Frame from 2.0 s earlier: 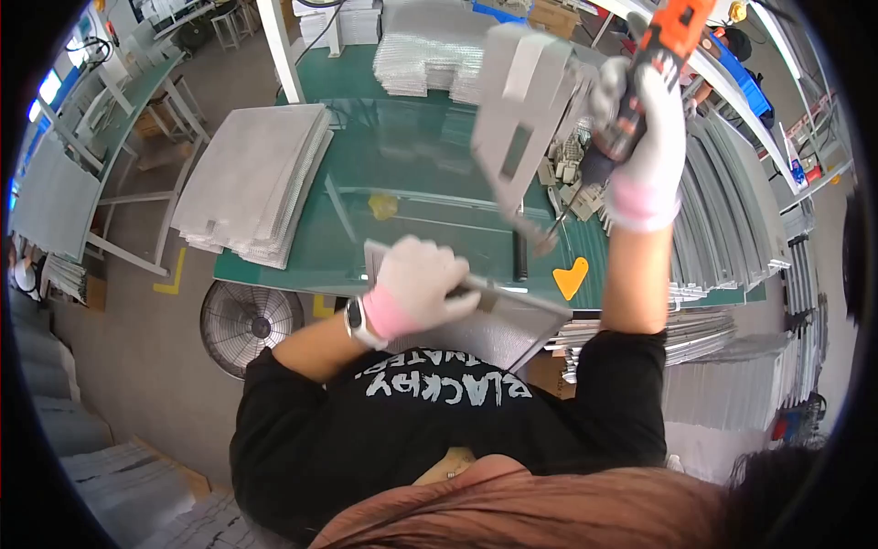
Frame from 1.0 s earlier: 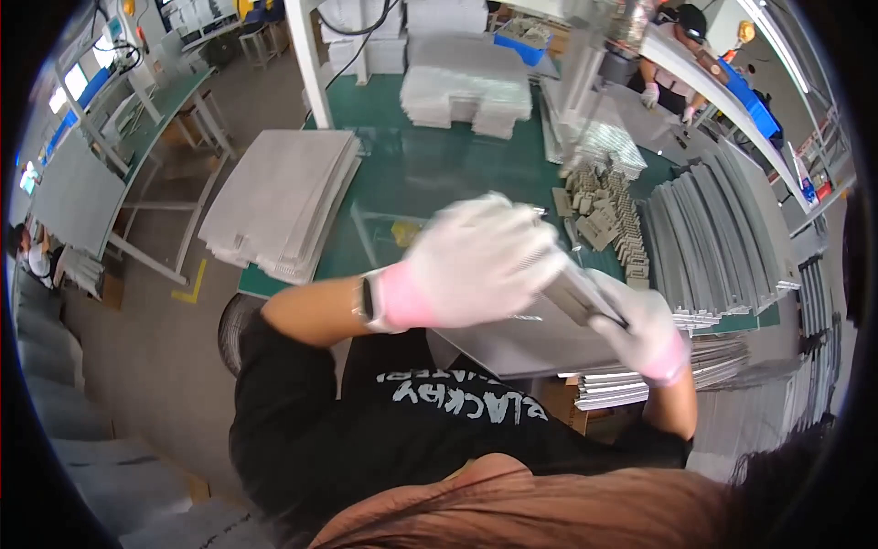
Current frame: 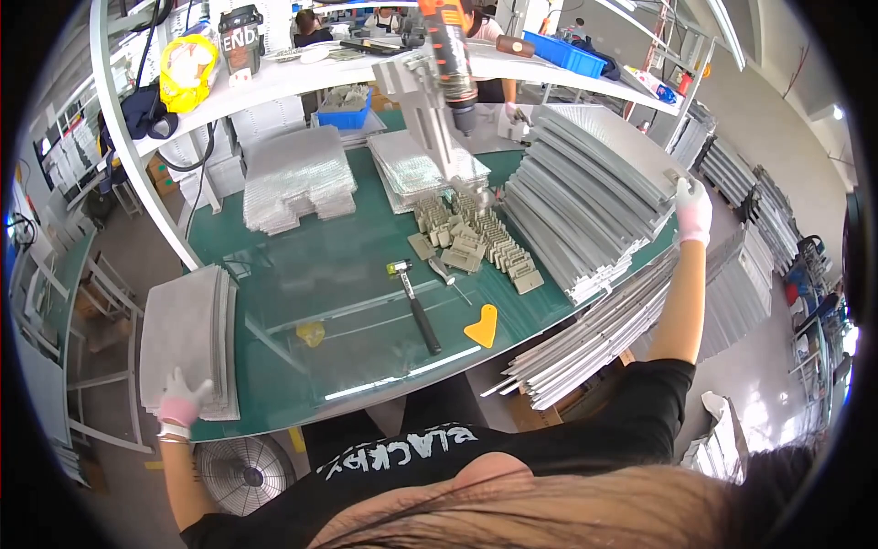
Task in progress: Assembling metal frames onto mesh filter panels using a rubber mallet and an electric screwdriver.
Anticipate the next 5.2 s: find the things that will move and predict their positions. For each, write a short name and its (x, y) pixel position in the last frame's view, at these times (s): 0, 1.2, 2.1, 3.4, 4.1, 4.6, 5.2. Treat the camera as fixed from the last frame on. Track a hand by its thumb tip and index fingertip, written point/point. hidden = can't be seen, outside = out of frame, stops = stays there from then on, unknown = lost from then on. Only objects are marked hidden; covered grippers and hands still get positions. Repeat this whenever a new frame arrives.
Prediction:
fine mesh sheet: (181, 336) (328, 340) hidden (341, 327) (341, 327) (341, 327) hidden
coarse mesh sheet: hidden (293, 170) (284, 153) (339, 325) stops
coarse mesh sheet: hidden hidden hidden (294, 168) (295, 168) (291, 169) (312, 292)
left hand: (207, 385)/(177, 366) (374, 392)/(356, 380) unknown
right hand: (683, 179)/(690, 180) (365, 350)/(356, 327) (325, 124)/(342, 108) (345, 159)/(346, 160) (344, 172)/(350, 141) (337, 151)/(346, 116) (396, 331)/(397, 304)

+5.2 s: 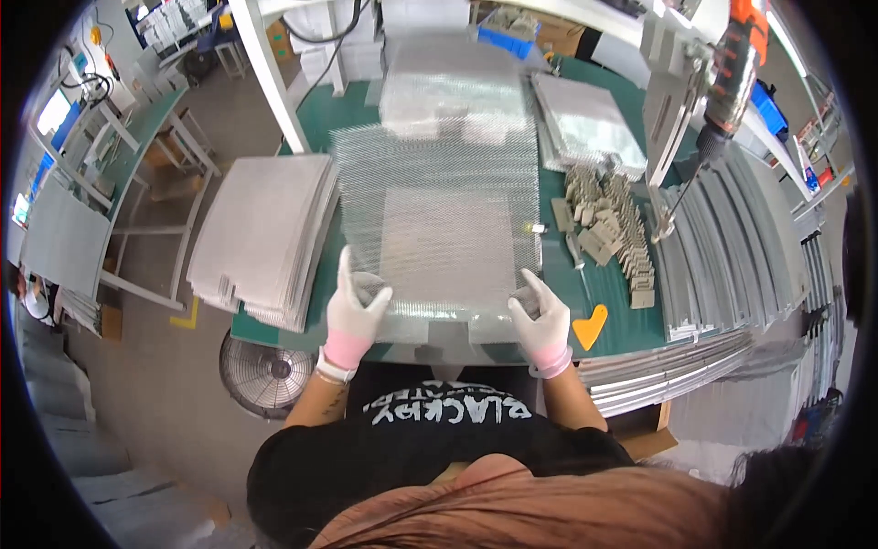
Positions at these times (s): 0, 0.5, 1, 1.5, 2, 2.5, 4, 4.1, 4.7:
coarse mesh sheet: (439, 226) (447, 262) (446, 264) (445, 264) (448, 262) (444, 261) hidden hidden hidden
shiny mesh sheet: (587, 121) (587, 121) (587, 121) (587, 121) (587, 121) (562, 86) (446, 259) stops
left hand: (386, 290)/(341, 245) (399, 293)/(370, 253) (398, 295)/(370, 257) (394, 297)/(393, 263) (397, 296)/(392, 263) (400, 292)/(389, 253) (413, 301)/(390, 265) (413, 301)/(390, 265) (413, 299)/(390, 256)
right hand: (514, 301)/(525, 272) (504, 309)/(511, 287) (499, 312)/(507, 288) (518, 258)/(522, 250) (574, 104)/(589, 102) (581, 155)/(613, 139) (497, 289)/(514, 263) (497, 289)/(513, 264) (498, 290)/(512, 271)

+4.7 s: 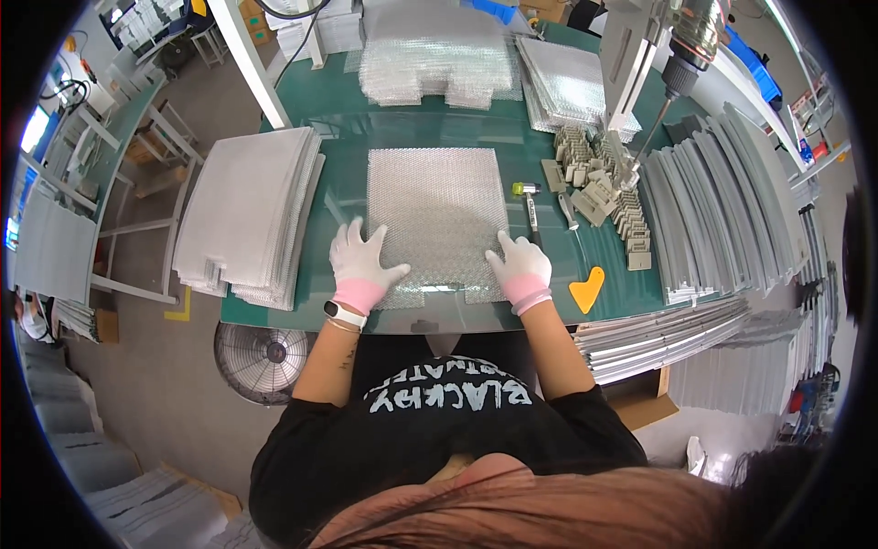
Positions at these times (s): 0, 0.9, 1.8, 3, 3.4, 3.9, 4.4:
shiny mesh sheet: (436, 225) (438, 223) (441, 249) (439, 261) (443, 261) (454, 283) (460, 268)
grey plastic latch: hidden hidden (448, 360) (448, 351) (452, 344) (494, 357) (471, 334)
left hand: (403, 268)/(377, 225) (410, 265)/(377, 223) (411, 328)/(423, 332) (436, 343)/(444, 353) (447, 373)/(458, 372) (489, 338)/(496, 301) (471, 299)/(485, 277)
right hand: (491, 254)/(505, 234) (536, 225)/(540, 215) (452, 359)/(449, 349) (478, 331)/(469, 342) (461, 344)/(447, 352) (510, 336)/(495, 339) (460, 339)/(449, 360)

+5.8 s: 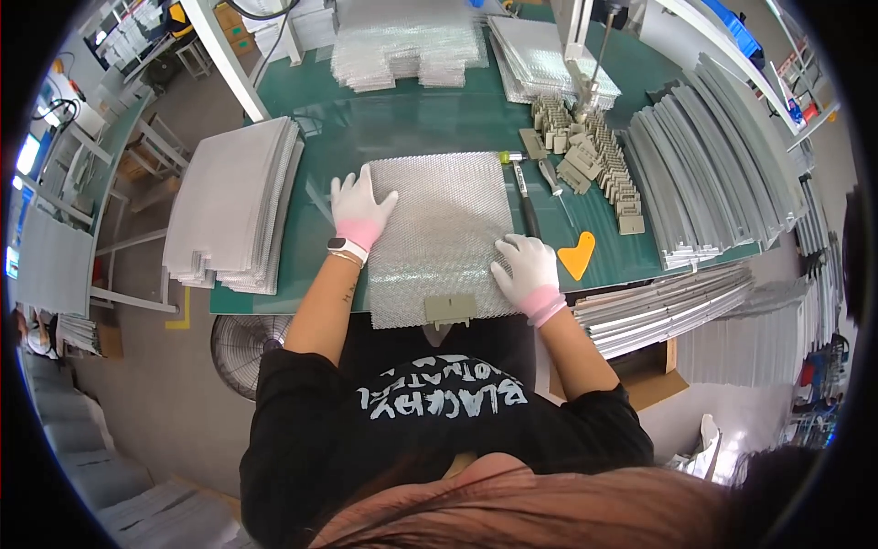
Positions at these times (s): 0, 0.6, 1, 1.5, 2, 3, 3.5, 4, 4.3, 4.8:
shiny mesh sheet: (442, 237) (404, 231) (438, 234) (438, 195) (438, 195) (419, 238) (406, 174) (409, 173) (405, 172) (387, 183)
grey plastic latch: (450, 307) (423, 308) (436, 252) (436, 252) (436, 252) (403, 299) (395, 231) (401, 222) (399, 221) (397, 229)
aluminium frame strip: hidden hidden hidden (567, 326) (456, 311) (495, 272) (488, 266) (491, 264) (488, 265) (488, 253)
left hand: (393, 194)/(364, 167) (356, 170)/(346, 156) (413, 248)/(403, 204) (454, 308)/(472, 291) (227, 287)/(273, 273) (447, 295)/(470, 290) (465, 228)/(468, 224) (472, 213)/(477, 208) (470, 210)/(476, 205) (459, 206)/(474, 203)
right hand: (498, 261)/(503, 242) (479, 216)/(488, 193) (585, 297)/(580, 286) (490, 347)/(483, 341) (597, 314)/(579, 308) (491, 278)/(484, 274) (492, 284)/(487, 254) (497, 281)/(494, 252) (491, 285)/(490, 255) (487, 251)/(481, 224)

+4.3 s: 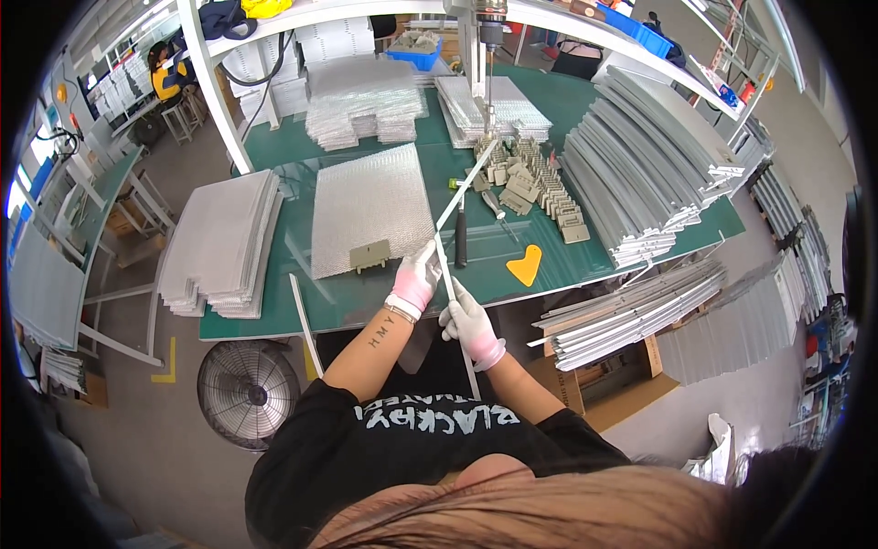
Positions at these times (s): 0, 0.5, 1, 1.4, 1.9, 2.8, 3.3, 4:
shiny mesh sheet: (370, 209) (357, 220) (368, 218) (376, 194) (313, 177) (365, 41) (366, 56) (388, 174)
grey plastic latch: (369, 255) (368, 264) (383, 259) (396, 258) (354, 293) (373, 173) (376, 176) hidden
aluminium frame strip: (449, 284) (448, 276) (467, 282) (482, 287) (464, 283) (460, 222) (458, 216) (456, 227)
left hand: (428, 240)/(434, 236) (419, 238)/(433, 236) (300, 279)/(297, 264) (323, 271)/(316, 255) (270, 331)/(252, 302) (269, 190)/(265, 181) (277, 197)/(269, 186) (285, 206)/(275, 181)
right hand: (452, 301)/(450, 277) (446, 272)/(439, 251) (434, 237)/(434, 239) (461, 242)/(455, 239) (447, 249)/(434, 239) (465, 160)/(470, 167) stops

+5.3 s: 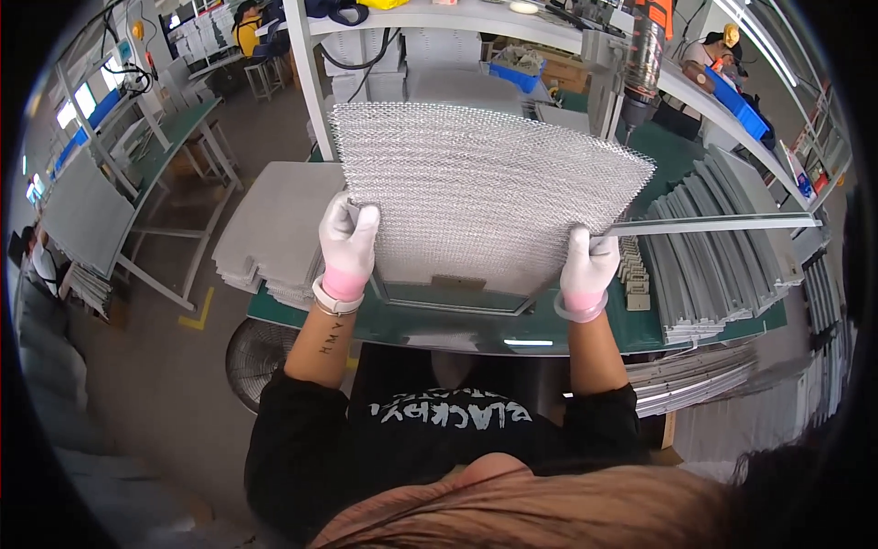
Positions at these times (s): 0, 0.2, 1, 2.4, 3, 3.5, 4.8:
shiny mesh sheet: (480, 199) (478, 201) (467, 252) (462, 365) (464, 360) (478, 302) (455, 244)
grey plastic latch: (458, 284) (457, 285) (455, 301) (445, 298) (456, 305) hidden (446, 309)
aluminium frame strip: (569, 261) (568, 259) (569, 265) (547, 332) (562, 330) (608, 282) (560, 237)
left hand: (372, 209)/(368, 192) (372, 217)/(363, 193) (375, 268)/(373, 236) (362, 384)/(402, 376) (362, 344)/(417, 334) (386, 315)/(383, 320) (379, 218)/(371, 199)
right hand: (576, 225)/(584, 209) (577, 225)/(583, 208) (548, 264)/(548, 246) (568, 388)/(575, 381) (574, 371)/(576, 359) (592, 296)/(576, 293) (469, 314)/(528, 272)

